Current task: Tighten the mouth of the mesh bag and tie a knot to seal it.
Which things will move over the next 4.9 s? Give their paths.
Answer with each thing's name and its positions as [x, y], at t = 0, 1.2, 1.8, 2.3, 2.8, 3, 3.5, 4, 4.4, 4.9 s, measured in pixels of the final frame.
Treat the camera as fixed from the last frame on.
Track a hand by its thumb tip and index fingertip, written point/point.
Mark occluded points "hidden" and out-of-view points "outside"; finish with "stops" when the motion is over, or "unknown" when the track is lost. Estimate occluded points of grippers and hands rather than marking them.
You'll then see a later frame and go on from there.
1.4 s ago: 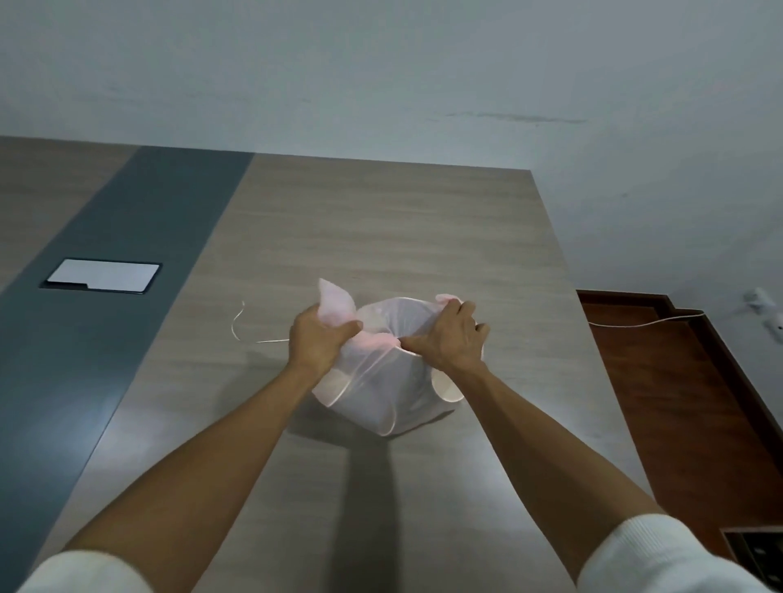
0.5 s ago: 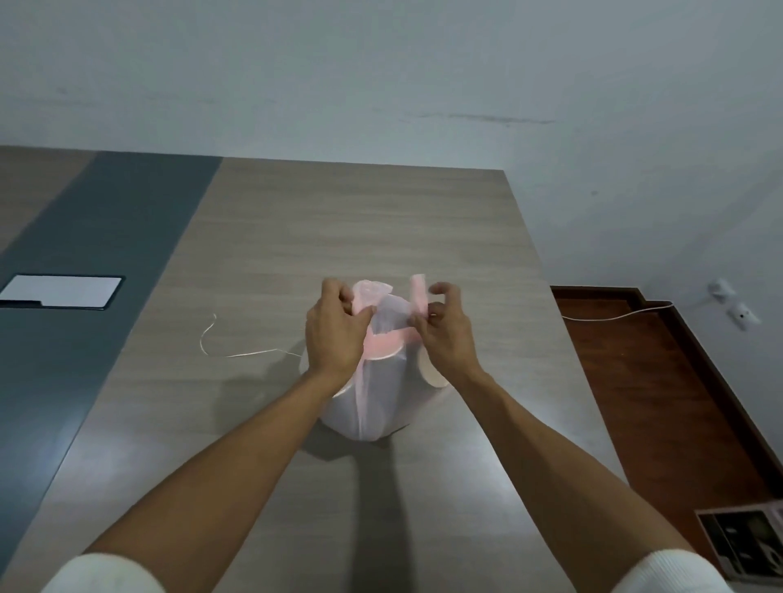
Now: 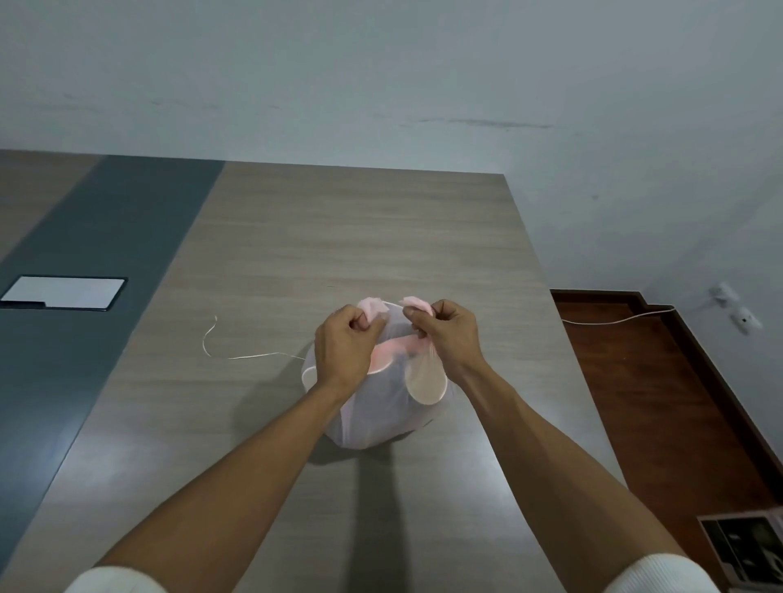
pink translucent bag of paper cups: [377, 379] [377, 403] [381, 414] [381, 408] [370, 392] [361, 399] [359, 397] [363, 389] [369, 398] [371, 399]
left hand: [380, 315]/[365, 333] [390, 337]/[387, 332] [379, 330]/[383, 328] [376, 322]/[384, 321] [381, 337]/[388, 338] [358, 332]/[374, 346] [361, 342]/[368, 351] [345, 334]/[330, 352] [372, 323]/[368, 339] [374, 342]/[382, 343]
right hand: [408, 313]/[425, 330] [396, 333]/[395, 324] [380, 333]/[384, 322] [385, 317]/[392, 325] [385, 322]/[386, 324] [382, 354]/[380, 322] [371, 357]/[386, 341] [407, 359]/[414, 365] [398, 328]/[392, 346] [397, 336]/[398, 341]

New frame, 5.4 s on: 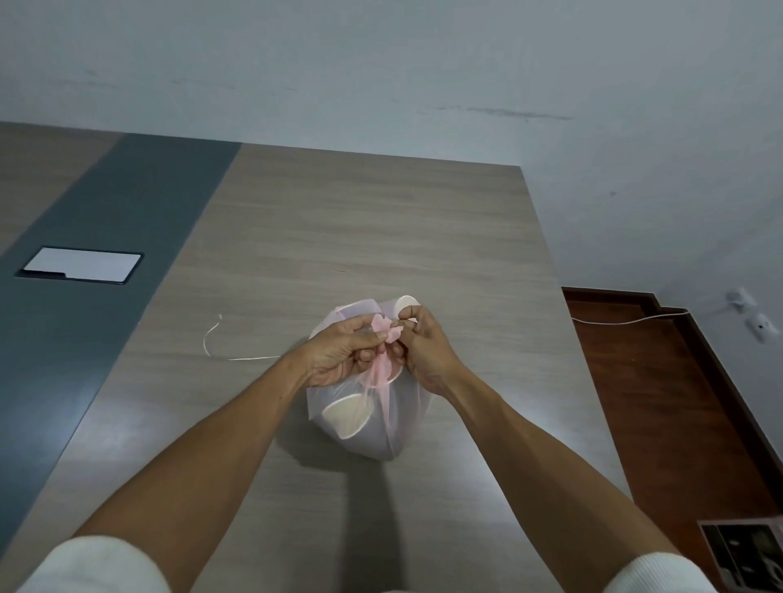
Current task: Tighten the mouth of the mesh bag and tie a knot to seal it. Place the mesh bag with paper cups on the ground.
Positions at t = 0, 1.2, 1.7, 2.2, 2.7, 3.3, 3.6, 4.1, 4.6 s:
pink translucent bag of paper cups: [371, 385] [375, 385] [367, 386] [367, 382] [378, 373] [412, 358] [482, 371] [760, 565] outside
left hand: [387, 336]/[395, 327] [363, 334]/[368, 336] [372, 330]/[363, 330] [355, 334]/[349, 339] [327, 362]/[322, 363] [364, 324]/[377, 338] [439, 321]/[446, 339] [726, 471]/[698, 478] outside
right hand: [392, 336]/[401, 320] [384, 330]/[380, 334] [397, 328]/[391, 334] [403, 356]/[405, 363] [423, 347]/[435, 344] [454, 345]/[479, 331] [532, 376]/[567, 367] outside outside

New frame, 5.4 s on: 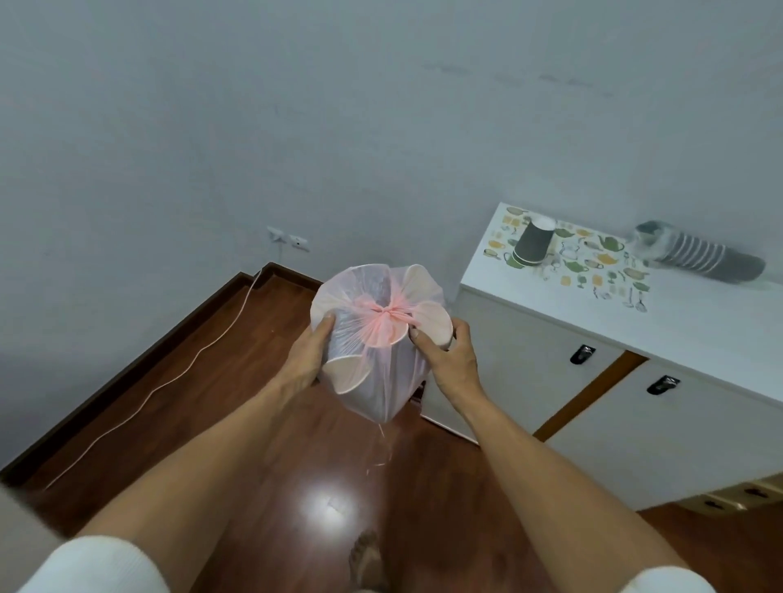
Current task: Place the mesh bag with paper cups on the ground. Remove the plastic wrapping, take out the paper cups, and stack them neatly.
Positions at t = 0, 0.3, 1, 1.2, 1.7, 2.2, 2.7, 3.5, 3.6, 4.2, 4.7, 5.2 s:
pink translucent bag of paper cups: [379, 339] [363, 303] [359, 288] [359, 300] [363, 333] [377, 348] [378, 340] [374, 348] [374, 348] [374, 348] hidden hidden
left hand: [334, 310]/[343, 324] [316, 250]/[325, 267] [329, 225]/[331, 235] [334, 248]/[336, 256] [336, 302]/[335, 310] [350, 327]/[351, 329] [350, 320]/[349, 316] [356, 231]/[357, 228] [369, 226]/[369, 222] [480, 230]/[476, 222] [584, 258]/[577, 249] [645, 230]/[635, 226]
right hand: [414, 330]/[440, 317] [384, 267]/[408, 264] [371, 243]/[388, 244] [367, 264]/[384, 265] [361, 314]/[377, 315] [370, 336]/[384, 334] [369, 329]/[375, 327] [391, 246]/[392, 245] [404, 246]/[407, 243] [531, 258]/[531, 252] [636, 279]/[634, 274] [694, 264]/[690, 260]

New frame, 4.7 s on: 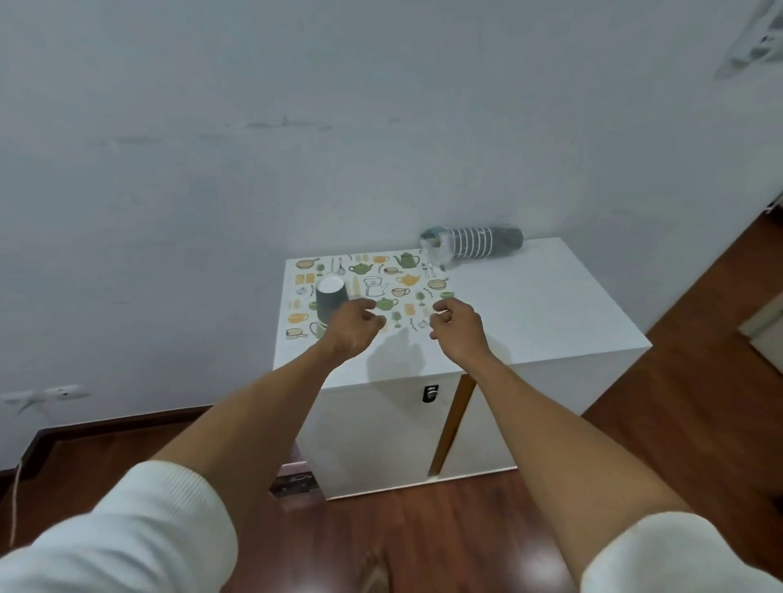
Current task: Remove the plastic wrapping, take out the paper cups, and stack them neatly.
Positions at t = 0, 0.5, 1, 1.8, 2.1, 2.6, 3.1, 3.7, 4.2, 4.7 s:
stack of gray paper cups: [467, 243] [467, 243] [466, 238] [447, 250] [444, 251] [417, 259] [413, 262] [416, 261] [415, 261] [359, 227]
stack of gray paper cups: [503, 241] [503, 241] [488, 239] [476, 255] [473, 252] [456, 257] [442, 264] [443, 267] [450, 262] [432, 270]
clear plastic wrapping with blue label: [470, 245] [470, 245] [469, 244] [457, 256] [454, 256] [460, 259] [461, 263] [472, 261] [479, 258] [462, 273]
left hand: [381, 319]/[372, 306] [425, 253]/[416, 248] [454, 237]/[439, 249] [436, 234]/[438, 230] [427, 236]/[430, 238] [412, 252]/[406, 243] [430, 268]/[418, 247] [435, 273]/[421, 251] [429, 269]/[413, 251] [368, 253]/[344, 223]
right hand: [437, 317]/[434, 309] [476, 267]/[472, 262] [486, 247]/[495, 212] [504, 257]/[490, 245] [504, 246]/[496, 243] [504, 260]/[492, 224] [448, 274]/[431, 250] [458, 273]/[438, 244] [460, 267]/[441, 239] [435, 281]/[426, 249]

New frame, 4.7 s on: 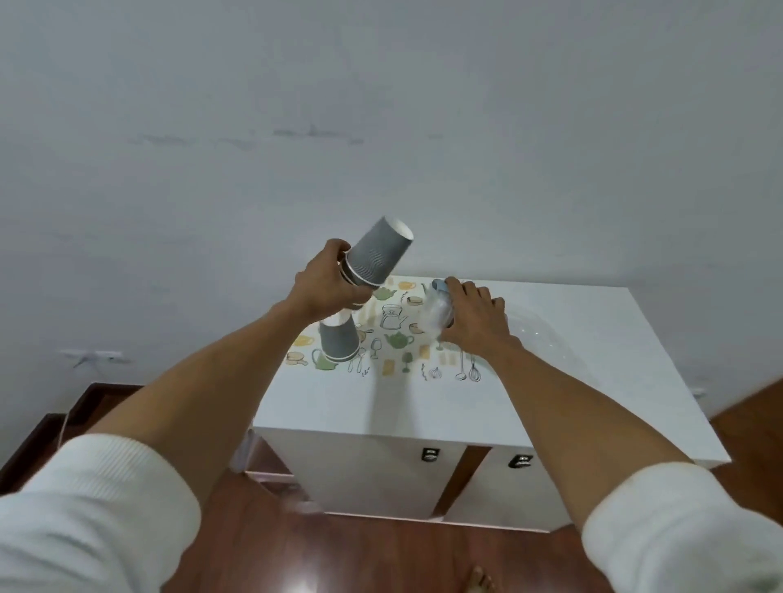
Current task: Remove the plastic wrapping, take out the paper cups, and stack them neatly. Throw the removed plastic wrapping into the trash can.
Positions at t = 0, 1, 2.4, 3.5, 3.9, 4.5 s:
stack of gray paper cups: [369, 260] [335, 320] [336, 336] stops
stack of gray paper cups: [456, 312] [436, 348] [425, 353] [316, 277] [325, 285] [328, 289]
clear plastic wrapping with blue label: [492, 320] [471, 351] [480, 354] [428, 344] [429, 352] [452, 332]
left hand: [373, 294]/[353, 253] [351, 338]/[324, 308] [414, 378]/[411, 331] [339, 300]/[299, 270] [344, 312]/[311, 281] [410, 336]/[397, 320]
right hand: [452, 331]/[449, 291] [432, 368]/[425, 324] [463, 360]/[459, 343] [439, 340]/[432, 334] [438, 351]/[435, 342] [440, 312]/[447, 301]

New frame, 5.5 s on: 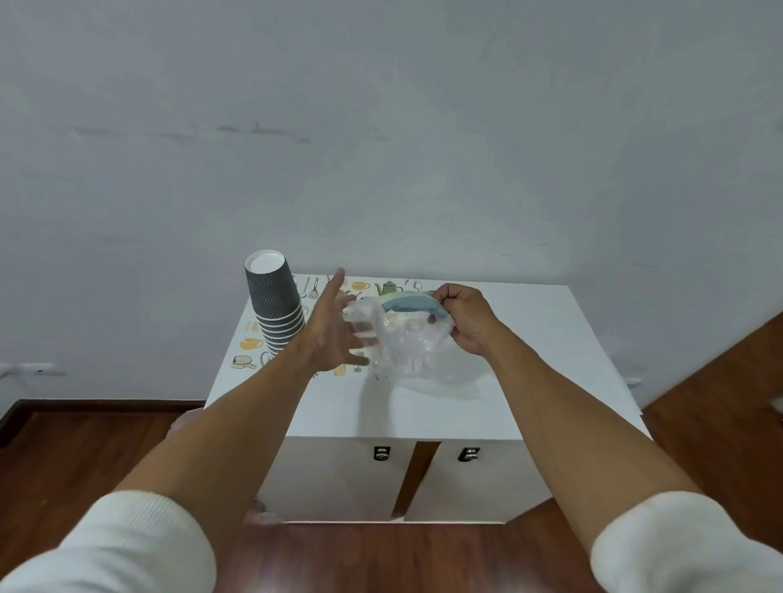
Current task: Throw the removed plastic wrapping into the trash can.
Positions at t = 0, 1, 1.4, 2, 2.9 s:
clear plastic wrapping with blue label: [410, 339] [372, 354] [317, 404] [103, 443] [214, 458]
left hand: [357, 277]/[370, 300] [363, 370]/[345, 363] [287, 414]/[288, 401] [70, 458]/[67, 455] [195, 463]/[191, 449]
right hand: [444, 321]/[436, 311] [386, 350]/[399, 352] [349, 410]/[347, 397] [144, 441]/[152, 433] [224, 486]/[237, 471]

